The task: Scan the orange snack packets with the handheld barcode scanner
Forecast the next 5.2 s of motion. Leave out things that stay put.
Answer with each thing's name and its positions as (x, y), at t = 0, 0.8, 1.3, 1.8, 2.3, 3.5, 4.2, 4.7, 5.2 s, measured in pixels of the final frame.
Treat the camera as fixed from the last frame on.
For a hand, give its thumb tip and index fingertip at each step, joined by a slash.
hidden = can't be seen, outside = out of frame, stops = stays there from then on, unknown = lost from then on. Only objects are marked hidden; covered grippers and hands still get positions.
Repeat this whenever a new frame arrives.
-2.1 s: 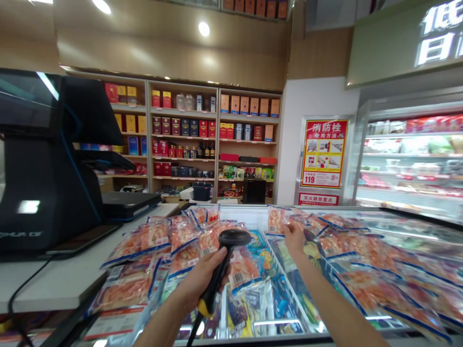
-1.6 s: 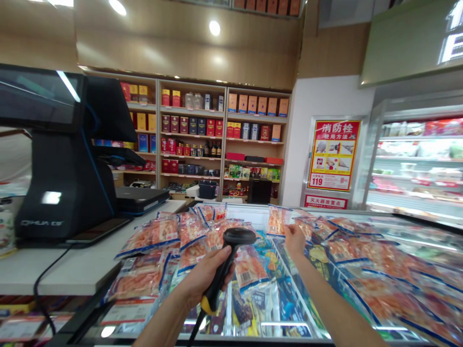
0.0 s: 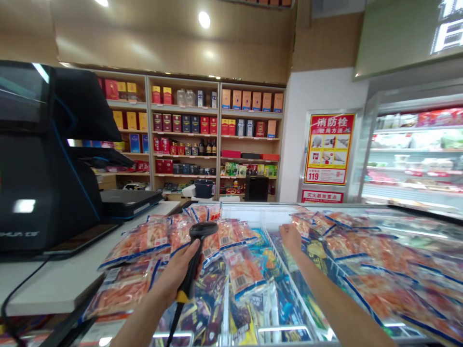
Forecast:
black and yellow barcode scanner: (195, 254) (233, 251) (233, 262) (202, 257) (157, 266) (168, 262) (240, 272) (233, 272) (222, 261)
orange snack packet with blue trim: (301, 227) (293, 222) (274, 227) (269, 225) (231, 220) (240, 226) (240, 226) (240, 226) hidden
orange snack packet with blue trim: (243, 270) (243, 270) (243, 270) (243, 270) (243, 270) (220, 254) hidden hidden hidden
orange snack packet with blue trim: hidden hidden hidden hidden hidden hidden (382, 284) (322, 272) hidden
left hand: (202, 240)/(203, 258) (238, 238)/(238, 253) (235, 246)/(244, 262) (208, 241)/(211, 258) (166, 249)/(167, 265) (175, 246)/(178, 261) (247, 260)/(247, 275) (241, 259)/(241, 276) (224, 246)/(230, 262)
right hand: (282, 226)/(282, 226) (302, 230)/(301, 232) (290, 236)/(288, 237) (282, 232)/(282, 234) (242, 220)/(241, 222) (211, 245)/(217, 233) (352, 281)/(354, 267) (311, 256)/(309, 250) unknown

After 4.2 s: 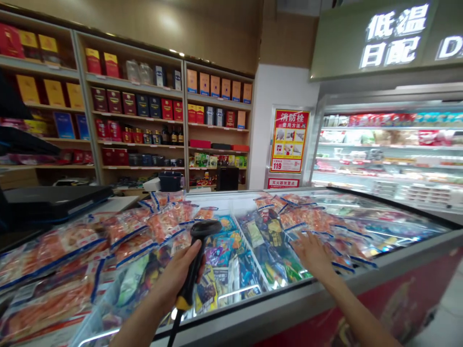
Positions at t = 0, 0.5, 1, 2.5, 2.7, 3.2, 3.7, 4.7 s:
black and yellow barcode scanner: (196, 254) (188, 255) (177, 248) (162, 251) (178, 250) (209, 243) (203, 246) (182, 252)
orange snack packet with blue trim: (304, 241) (266, 240) hidden (202, 231) (205, 232) hidden hidden hidden
orange snack packet with blue trim: hidden hidden hidden (288, 219) (288, 219) (293, 217) (260, 210) (239, 209)
left hand: (203, 242)/(203, 256) (196, 242)/(197, 257) (180, 233)/(186, 247) (168, 235)/(172, 251) (184, 235)/(187, 251) (214, 230)/(216, 246) (207, 232)/(210, 247) (185, 236)/(191, 252)
right hand: (293, 246)/(295, 235) (266, 232)/(265, 228) unknown

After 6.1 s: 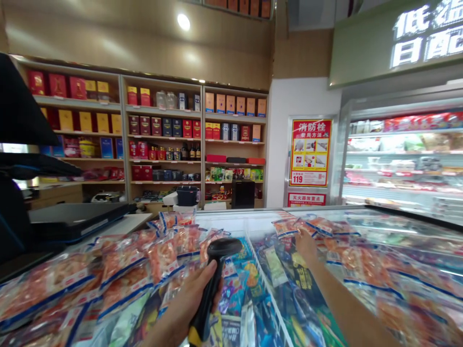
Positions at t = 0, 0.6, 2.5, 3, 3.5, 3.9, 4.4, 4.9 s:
black and yellow barcode scanner: (213, 276) (221, 266) (197, 307) (251, 323) (261, 318) (257, 318) (222, 306) (229, 316)
orange snack packet with blue trim: (287, 227) (282, 224) (240, 254) (240, 254) (240, 254) (240, 254) hidden hidden
orange snack packet with blue trim: hidden hidden (371, 270) (371, 270) (347, 262) (304, 254) (267, 256) (256, 277)
left hand: (216, 260)/(221, 283) (222, 251)/(228, 271) (204, 281)/(209, 304) (256, 298)/(261, 314) (268, 292)/(272, 316) (263, 294)/(272, 316) (228, 284)/(237, 297) (235, 292)/(242, 307)
right hand: (298, 233)/(298, 230) (291, 234)/(290, 234) (273, 259)/(269, 251) (347, 278)/(341, 264) (363, 268)/(361, 270) (315, 260)/(313, 261) (280, 258)/(279, 260) unknown

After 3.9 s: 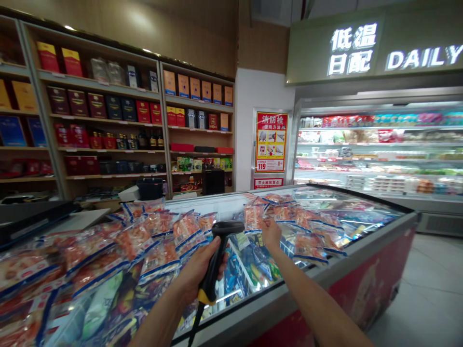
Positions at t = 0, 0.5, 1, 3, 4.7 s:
black and yellow barcode scanner: (218, 253) (193, 251) (198, 257) (182, 252) (212, 241)
orange snack packet with blue trim: (255, 217) (229, 222) (221, 238) stops
orange snack packet with blue trim: hidden (277, 214) (277, 214) (231, 219) (205, 216)
left hand: (222, 238)/(228, 250) (197, 236)/(204, 245) (202, 241)/(208, 251) (189, 238)/(193, 250) (216, 229)/(220, 243)
right hand: (263, 221)/(263, 223) (239, 223)/(239, 226) unknown

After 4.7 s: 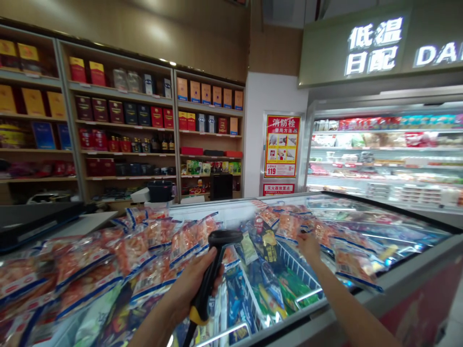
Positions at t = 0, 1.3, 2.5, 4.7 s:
black and yellow barcode scanner: (213, 265) (195, 268) (223, 252) (189, 262)
orange snack packet with blue trim: (291, 227) (225, 250) (239, 237) hidden
orange snack packet with blue trim: hidden (281, 217) (283, 214) (206, 252)
left hand: (219, 249)/(223, 267) (200, 251)/(203, 271) (228, 240)/(231, 253) (195, 246)/(200, 263)
right hand: (298, 237)/(295, 238) (244, 238)/(238, 235) (289, 227)/(290, 227) (243, 230)/(240, 230)

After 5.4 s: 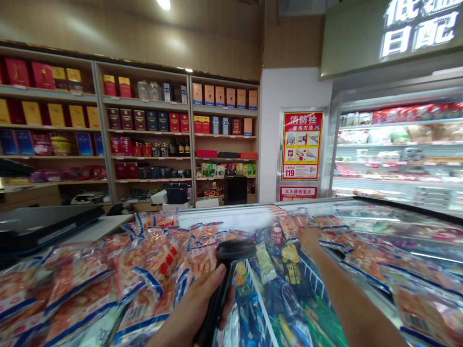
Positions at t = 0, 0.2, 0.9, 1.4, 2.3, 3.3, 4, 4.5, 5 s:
black and yellow barcode scanner: (224, 280) (227, 284) (214, 345) outside outside outside outside outside (167, 329)
orange snack packet with blue trim: (294, 227) (283, 231) (289, 235) (283, 233) (263, 259) hidden hidden hidden hidden
orange snack packet with blue trim: hidden hidden hidden hidden (307, 242) (281, 246) (286, 242) (287, 245) (244, 270)
left hand: (226, 264)/(231, 290) (230, 266)/(237, 294) (219, 308)/(233, 325) (218, 327)/outside (193, 308)/(206, 337) (191, 308)/outside (203, 323)/(223, 340) (208, 309)/(227, 333) (179, 295)/(182, 332)
right hand: (297, 231)/(297, 229) (294, 236)/(294, 238) (303, 246)/(301, 246) (296, 245)/(294, 246) (278, 265)/(278, 267) (287, 245)/(286, 248) (300, 239)/(299, 240) (298, 244)/(300, 246) (255, 258)/(253, 255)

